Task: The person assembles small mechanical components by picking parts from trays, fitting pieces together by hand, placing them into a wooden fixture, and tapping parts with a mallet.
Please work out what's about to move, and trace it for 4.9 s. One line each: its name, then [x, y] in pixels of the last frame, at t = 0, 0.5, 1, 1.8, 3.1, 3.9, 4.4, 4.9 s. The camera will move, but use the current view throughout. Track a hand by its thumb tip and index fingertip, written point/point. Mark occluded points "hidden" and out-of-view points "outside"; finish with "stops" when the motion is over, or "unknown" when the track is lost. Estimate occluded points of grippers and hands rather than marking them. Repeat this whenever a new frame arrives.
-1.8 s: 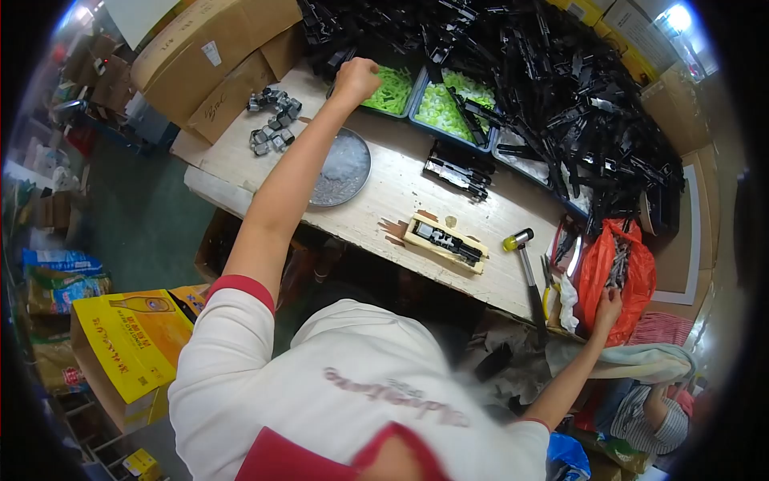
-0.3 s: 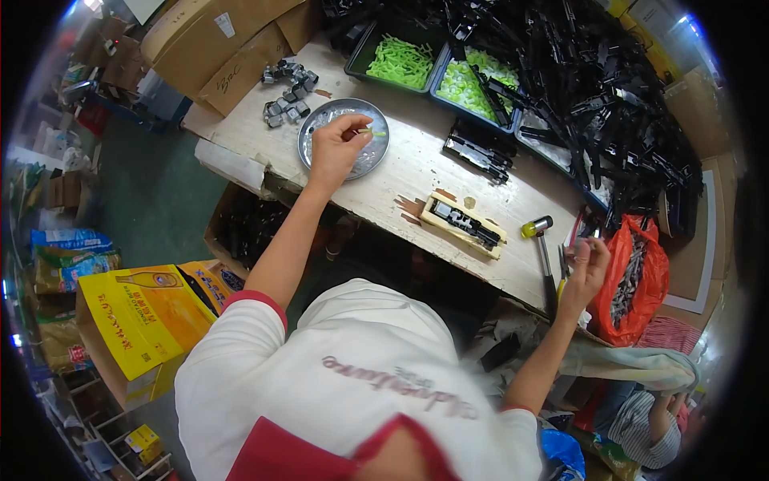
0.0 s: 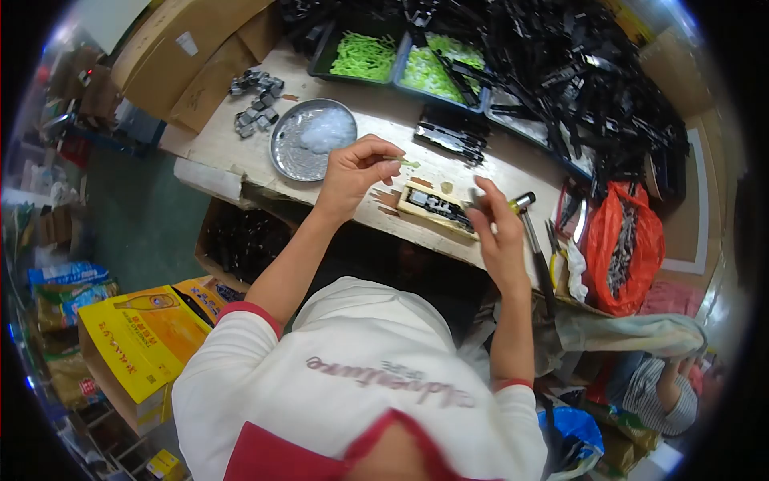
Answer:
green plastic lever: [407, 162] [440, 193] [447, 206] [456, 209] stops
small gray plastic rod: [473, 198] [457, 200] [455, 213] [470, 218] stops
black plastic housing: [440, 207] [440, 207] [447, 211] [457, 216] stops
left hand: [395, 166]/[400, 154] [427, 194]/[434, 183] [435, 208]/[446, 202] [444, 212]/[449, 201] [444, 212]/[450, 209] [445, 211]/[448, 208] unknown
right hand: [473, 211]/[477, 183] [460, 208]/[463, 196] [461, 219]/[458, 209] [478, 221]/[480, 220] [496, 215]/[502, 217] [571, 211]/[582, 207] [577, 207]/[585, 204] [578, 216]/[583, 211]

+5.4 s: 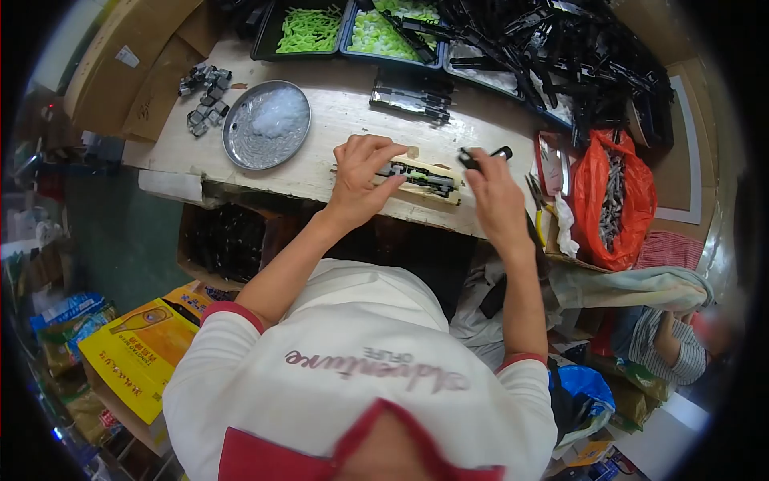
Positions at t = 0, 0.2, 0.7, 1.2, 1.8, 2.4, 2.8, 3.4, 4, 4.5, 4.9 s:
yellow-faced mallet: [523, 206] [523, 206] [523, 206] [517, 208] [500, 215] [488, 216] [464, 200] [426, 201] [446, 192] [512, 202] [510, 202]
black plastic housing: [421, 179] [404, 172] [408, 174] [419, 180] [422, 181] [423, 181] [410, 176] [398, 174] [402, 174] [422, 180] [420, 150]
black plastic cover: [470, 161] [426, 166] [403, 167] [410, 173] [418, 175] [417, 175] [405, 171] [393, 171] [395, 169] [419, 176] [417, 146]
left hand: [400, 181]/[405, 156] [381, 184]/[384, 152] [375, 175]/[381, 144] [366, 179]/[408, 170] [369, 181]/[414, 176] [380, 179]/[413, 163] [378, 175]/[403, 143] [395, 226]/[413, 205] [399, 215]/[412, 198] [397, 179]/[415, 170] [396, 157]/[412, 146]
right hand: [471, 172]/[477, 156] [422, 178]/[425, 154] [387, 178]/[387, 156] [501, 190]/[513, 174] [475, 195]/[479, 178] [462, 191]/[464, 183] [436, 177]/[434, 167] [404, 178]/[401, 166] [415, 161]/[425, 163] [507, 179]/[510, 163] [487, 126]/[484, 112]

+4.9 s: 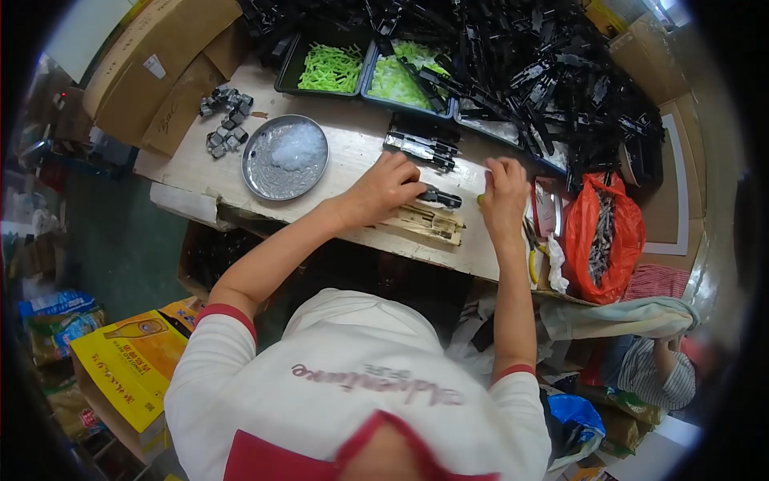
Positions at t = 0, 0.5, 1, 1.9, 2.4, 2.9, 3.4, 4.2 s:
black plastic housing: [429, 195] [422, 170] stops
black plastic cover: [427, 191] [420, 167] stops
black plastic housing: [425, 87] [428, 79] [466, 187] [408, 216] [407, 217] [411, 216] [417, 216] [422, 218]
small silver metal cap: hidden hidden hidden [211, 139] [218, 159] [364, 189] [395, 209] [393, 209]
left hand: [407, 200]/[423, 192] [404, 171]/[407, 159] [310, 147]/[305, 138] [241, 145]/[231, 135] [223, 164]/[218, 156] [362, 193]/[366, 180] [394, 206]/[396, 197] [401, 169]/[401, 162]
right hand: [490, 175]/[488, 162] [433, 96]/[439, 94] [457, 187]/[467, 182] [388, 213]/[389, 211] [416, 211]/[415, 209] [423, 219]/[424, 215] [426, 219]/[428, 215] [498, 202]/[500, 199]

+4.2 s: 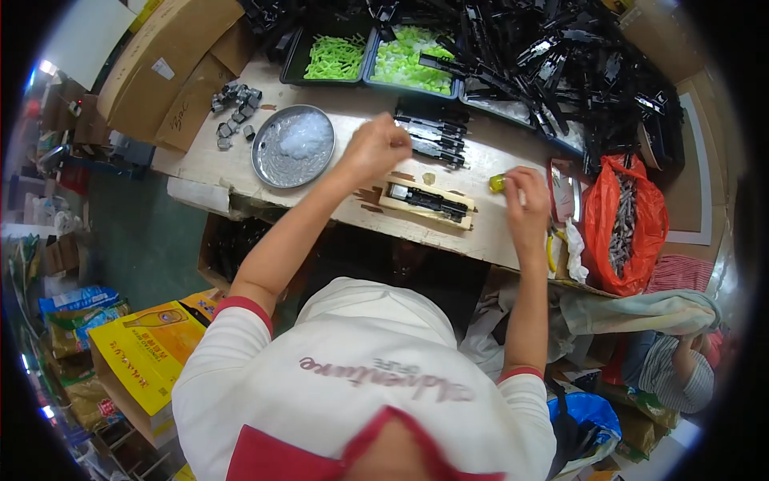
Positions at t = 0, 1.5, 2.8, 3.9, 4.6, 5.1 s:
small pale plastic piece: hidden [401, 56] [422, 181] [409, 192] hidden hidden
left hand: [406, 151]/[406, 144] [399, 64]/[403, 58] [420, 188]/[426, 171] [405, 190]/[411, 179] [422, 163]/[422, 157] [473, 107]/[474, 105]
right hand: [508, 183]/[510, 179] [578, 196]/[576, 192] [438, 183]/[439, 180] [421, 193]/[420, 189] [542, 183]/[544, 176] [572, 194]/[576, 190]

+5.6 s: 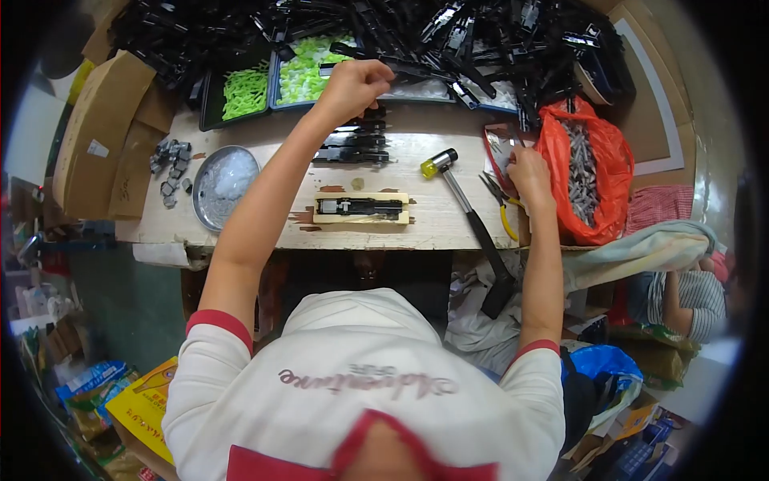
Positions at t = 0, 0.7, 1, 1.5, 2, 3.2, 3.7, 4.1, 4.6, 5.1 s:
small white plastic piece: [389, 78] [360, 193] [363, 211] [360, 218] [351, 204] [346, 203] hidden hidden hidden hidden
tiny metal spring: hidden [497, 145] [371, 202] [361, 211] hidden hidden hidden hidden hidden hidden
left hand: [386, 91]/[391, 87] [356, 196]/[364, 185] [358, 214]/[367, 204] [353, 218]/[360, 210] [342, 205]/[353, 197] [342, 209]/[345, 198] [404, 139]/[407, 134] [487, 115]/[487, 111] [487, 106]/[491, 99] [492, 116]/[492, 113]
right hand: [518, 162]/[516, 157] [498, 159]/[494, 150] [384, 199]/[379, 195] [367, 207]/[366, 206] [358, 212]/[356, 205] [402, 183]/[398, 178] [492, 166]/[493, 162] [510, 171]/[516, 165] [514, 165]/[513, 161] [515, 169]/[514, 168]

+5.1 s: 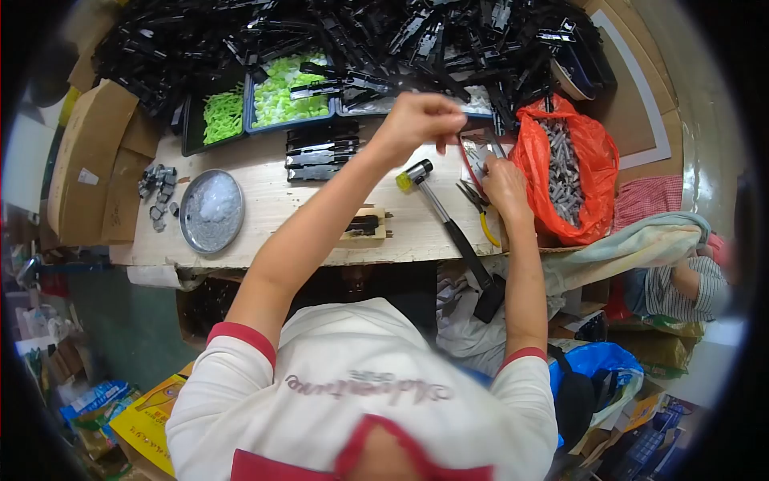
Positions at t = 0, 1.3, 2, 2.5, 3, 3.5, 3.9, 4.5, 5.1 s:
black plastic housing: [353, 225] [353, 225] [353, 225] [353, 225] [338, 221] [340, 224] stops
small white plastic piece: [464, 119] [345, 231] [336, 225] [314, 224] [327, 224] hidden hidden hidden hidden
left hand: [460, 125]/[461, 121] [345, 238]/[344, 231] [335, 237]/[336, 224] [315, 230]/[312, 220] [326, 233]/[323, 228] [326, 233]/[325, 228] [328, 232]/[327, 224] [310, 210]/[307, 195] [235, 119]/[232, 113]
right hand: [493, 175]/[491, 174] [349, 231]/[344, 224] [346, 232]/[343, 227] [349, 223]/[346, 219] [341, 225]/[339, 221] [339, 227]/[336, 223] [363, 212]/[364, 208] [570, 179]/[572, 172] [560, 190]/[565, 185]

